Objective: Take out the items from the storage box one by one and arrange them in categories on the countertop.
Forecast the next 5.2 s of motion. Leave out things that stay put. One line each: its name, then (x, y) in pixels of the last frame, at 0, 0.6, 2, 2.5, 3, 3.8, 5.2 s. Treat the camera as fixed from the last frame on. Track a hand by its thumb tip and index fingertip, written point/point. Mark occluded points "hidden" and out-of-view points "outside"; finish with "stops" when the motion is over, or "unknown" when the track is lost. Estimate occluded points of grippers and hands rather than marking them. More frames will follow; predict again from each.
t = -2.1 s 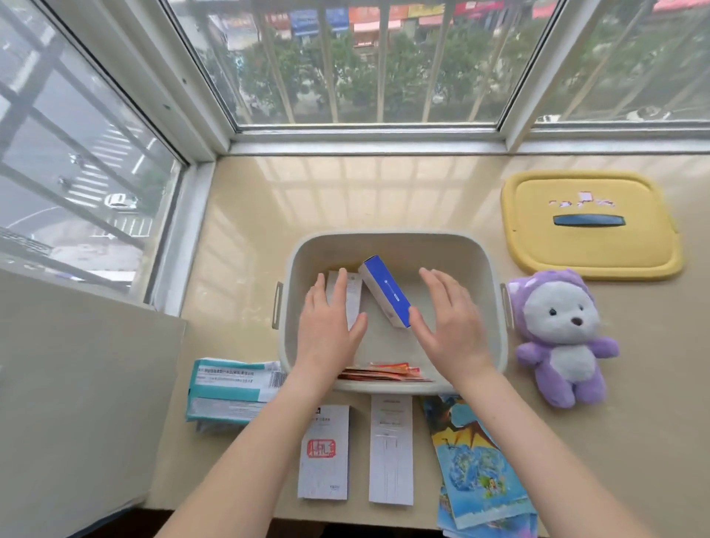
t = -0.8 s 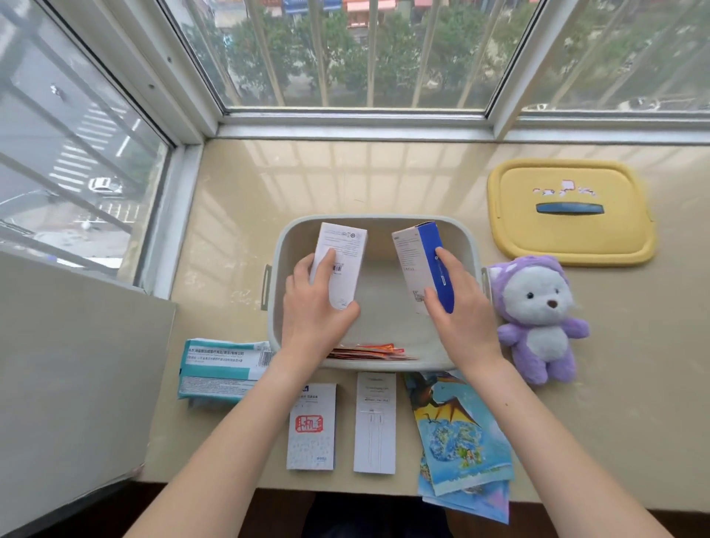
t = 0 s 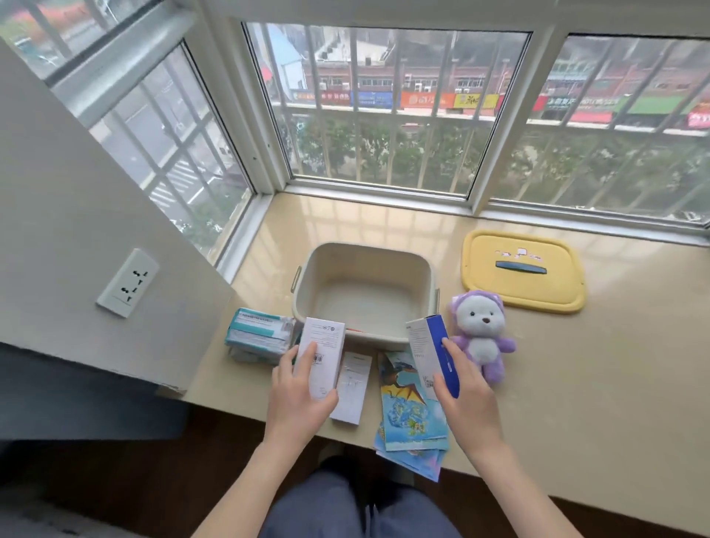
white slim box with barcode: (321, 355) (286, 381) (243, 373) (249, 368) (307, 373) (356, 371) (352, 382)
blue and white box: (433, 355) (411, 376) (304, 375) stops
left hand: (332, 391)/(311, 344) (302, 410)/(278, 371) (254, 399)/(238, 365) (259, 396)/(244, 359) (311, 404)/(303, 363) (365, 394)/(350, 362) (304, 336)/(306, 319)
right hand: (435, 375)/(446, 341) (414, 396)/(423, 364) (307, 384)/(324, 367) (313, 382)/(328, 368) (372, 382)/(386, 368) (413, 390)/(420, 378) (375, 338)/(381, 324)

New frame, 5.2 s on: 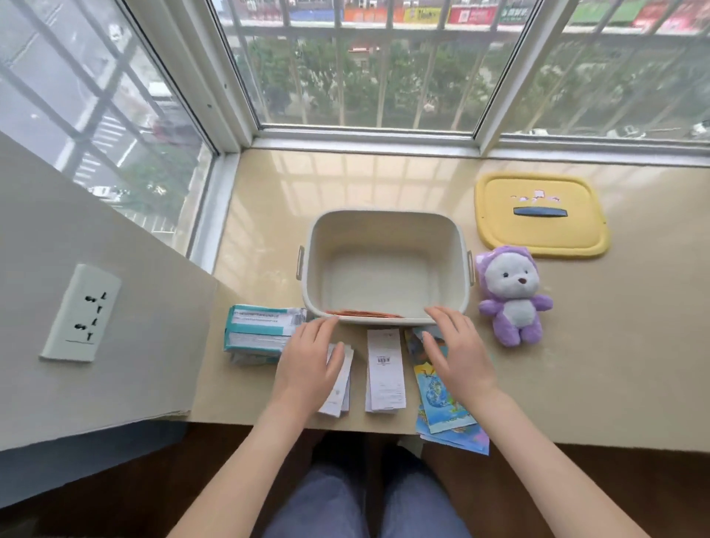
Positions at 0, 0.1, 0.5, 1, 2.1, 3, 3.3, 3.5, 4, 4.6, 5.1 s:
bunch of orange warmer packets: (364, 314) (364, 314) (364, 314) (355, 311) (373, 277) (540, 405) (626, 420) (620, 411) (566, 389) (557, 392) (557, 392)
left hand: (339, 342)/(335, 319) (330, 326)/(330, 304) (328, 299)/(322, 278) (328, 300)/(321, 280) (323, 289)/(311, 267) (415, 366)/(414, 338) (520, 381)/(507, 352) (548, 387)/(530, 362) (525, 379)/(513, 359) (556, 373)/(539, 344) (517, 428)/(494, 394)
right hand: (427, 332)/(427, 312) (414, 318)/(414, 300) (374, 304)/(372, 290) (361, 310)/(357, 301) (386, 277)/(375, 265) (558, 413)/(562, 385) (643, 426)/(648, 405) (633, 414)/(633, 397) (580, 391)/(582, 385) (649, 380)/(656, 358) (600, 401)/(603, 373)

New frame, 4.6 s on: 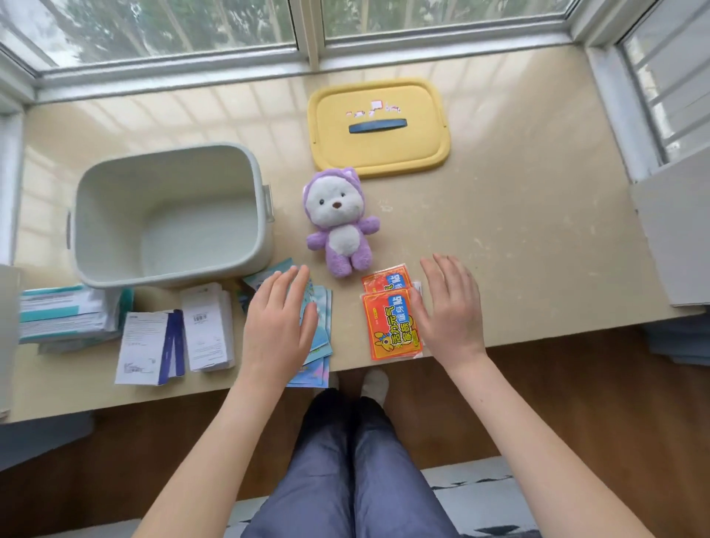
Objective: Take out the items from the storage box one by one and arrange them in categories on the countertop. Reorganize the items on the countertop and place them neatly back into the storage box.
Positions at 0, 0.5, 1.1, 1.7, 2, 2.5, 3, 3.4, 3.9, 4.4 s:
stack of blue dinosaur booklets: (294, 322) (294, 322) (285, 322) (304, 333) (302, 336) (307, 344) (305, 353) (306, 339) (320, 316) (309, 311)
left hand: (307, 298)/(300, 270) (256, 365)/(246, 334) (281, 332)/(252, 308) (279, 360)/(271, 325) (278, 359)/(267, 325) (282, 358)/(274, 325) (280, 366)/(272, 333) (280, 353)/(270, 327) (231, 340)/(213, 319) (232, 341)/(190, 309)
right hand: (418, 284)/(429, 260) (359, 317)/(362, 287) (307, 326)/(319, 300) (315, 351)/(333, 327) (318, 350)/(334, 324) (326, 357)/(335, 336) (322, 372)/(329, 348) (326, 352)/(322, 328) (337, 331)/(336, 308) (327, 322)/(324, 301)

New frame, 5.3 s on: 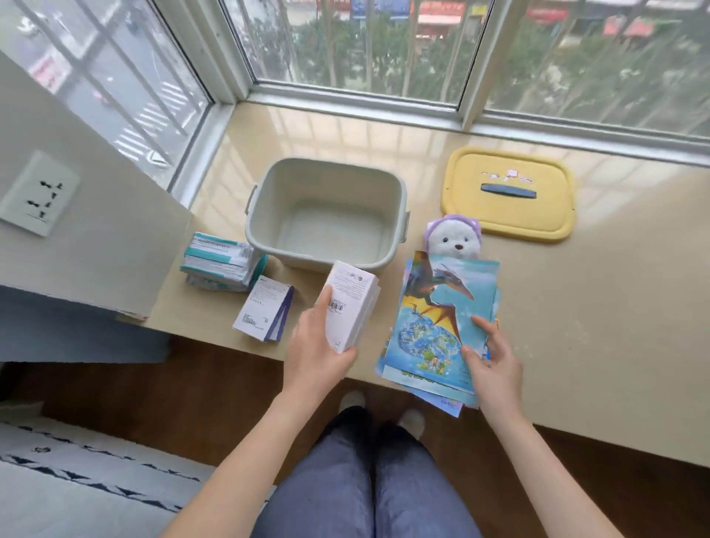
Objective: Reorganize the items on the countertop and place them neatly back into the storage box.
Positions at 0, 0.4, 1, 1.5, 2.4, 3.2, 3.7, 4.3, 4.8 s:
white slim box with barcode: (347, 304) (275, 256) (214, 183) (257, 171) (221, 195) (227, 199) (232, 200) stops
stack of blue dinosaur booklets: (443, 326) (414, 267) (321, 212) (330, 199) (310, 226) stops
white slim box with cable drawing: (358, 313) (295, 262) (228, 194) (270, 180) (238, 203) (244, 207) stops
left hand: (352, 345)/(325, 284) (304, 300)/(242, 248) (226, 222)/(202, 181) (270, 203)/(247, 172) (241, 219)/(212, 194) (245, 224)/(217, 201) (249, 227)/(213, 195) (249, 224)/(215, 185) (249, 225)/(216, 185)
right hand: (464, 346)/(469, 320) (442, 288)/(449, 255) (353, 240)/(371, 208) (354, 221)/(361, 195) (327, 246)/(334, 219) (326, 248)/(334, 220) (326, 250)/(328, 222) (326, 248)/(334, 220) (330, 241)/(335, 216)

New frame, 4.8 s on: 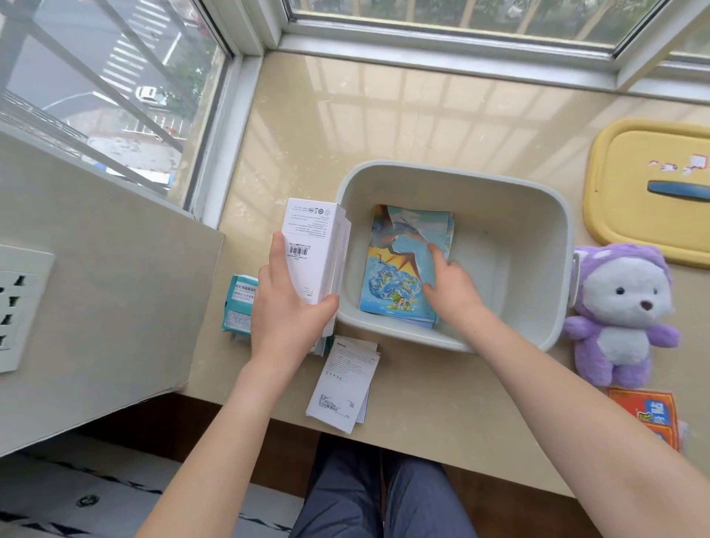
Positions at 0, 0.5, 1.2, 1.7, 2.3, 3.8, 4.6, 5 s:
white slim box with barcode: (307, 251) (350, 243) (457, 241) (456, 248) (452, 246) (460, 230) (465, 230) (458, 229)
white slim box with cable drawing: (331, 262) (371, 256) (460, 255) (455, 262) (446, 261) (456, 249) (463, 250) (457, 249)
left hand: (332, 292)/(277, 232) (368, 292)/(315, 215) (432, 271)/(450, 210) (422, 270)/(448, 212) (417, 263)/(405, 218) (442, 248)/(436, 218) (448, 256)/(459, 230) (449, 251)/(451, 228)
right hand: (428, 281)/(433, 242) (542, 271)/(543, 247) (540, 270)/(570, 226) stops

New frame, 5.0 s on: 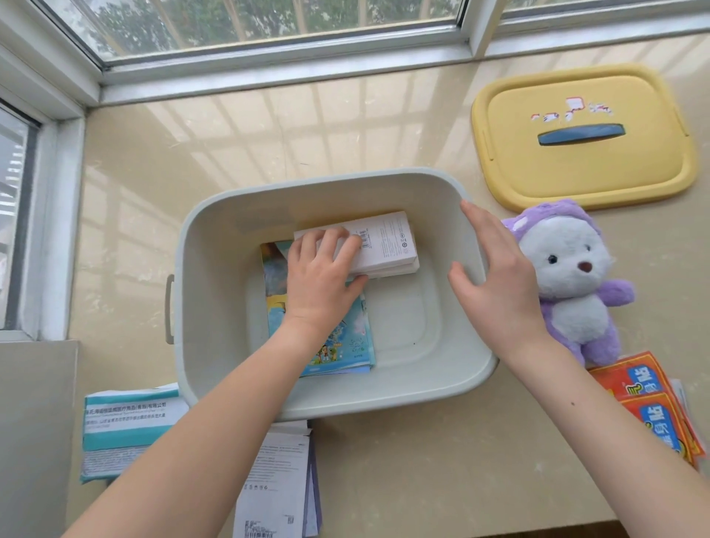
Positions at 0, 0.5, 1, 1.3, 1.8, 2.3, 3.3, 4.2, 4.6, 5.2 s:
blue and white box: (274, 486) (274, 486) (274, 486) (274, 486) (274, 486) (274, 486) (280, 480) (274, 485) (277, 475) (278, 472)
white box with red stamp: (309, 484) (309, 484) (309, 484) (309, 484) (309, 484) (309, 484) (286, 477) (280, 473) (271, 474) (279, 464)
teal and white wipe packs: (135, 430) (135, 430) (135, 430) (135, 430) (135, 430) (135, 430) (163, 461) (180, 483) (176, 484) (161, 493)
left hand: (358, 273)/(350, 246) (359, 273)/(358, 244) (356, 254)/(352, 228) (299, 307)/(296, 266) (248, 515)/(240, 471) (152, 474)/(130, 416) (154, 445)/(146, 419) (177, 484)/(160, 453) (169, 493)/(161, 457) (147, 503)/(159, 467)
right hand: (461, 266)/(467, 204) (462, 265)/(467, 203) (460, 253)/(472, 204) (447, 309)/(445, 260) (367, 482)/(354, 442) (282, 490)/(310, 432) (243, 511)/(313, 442) (245, 496)/(299, 449) (238, 497)/(309, 436) (244, 503)/(312, 443)

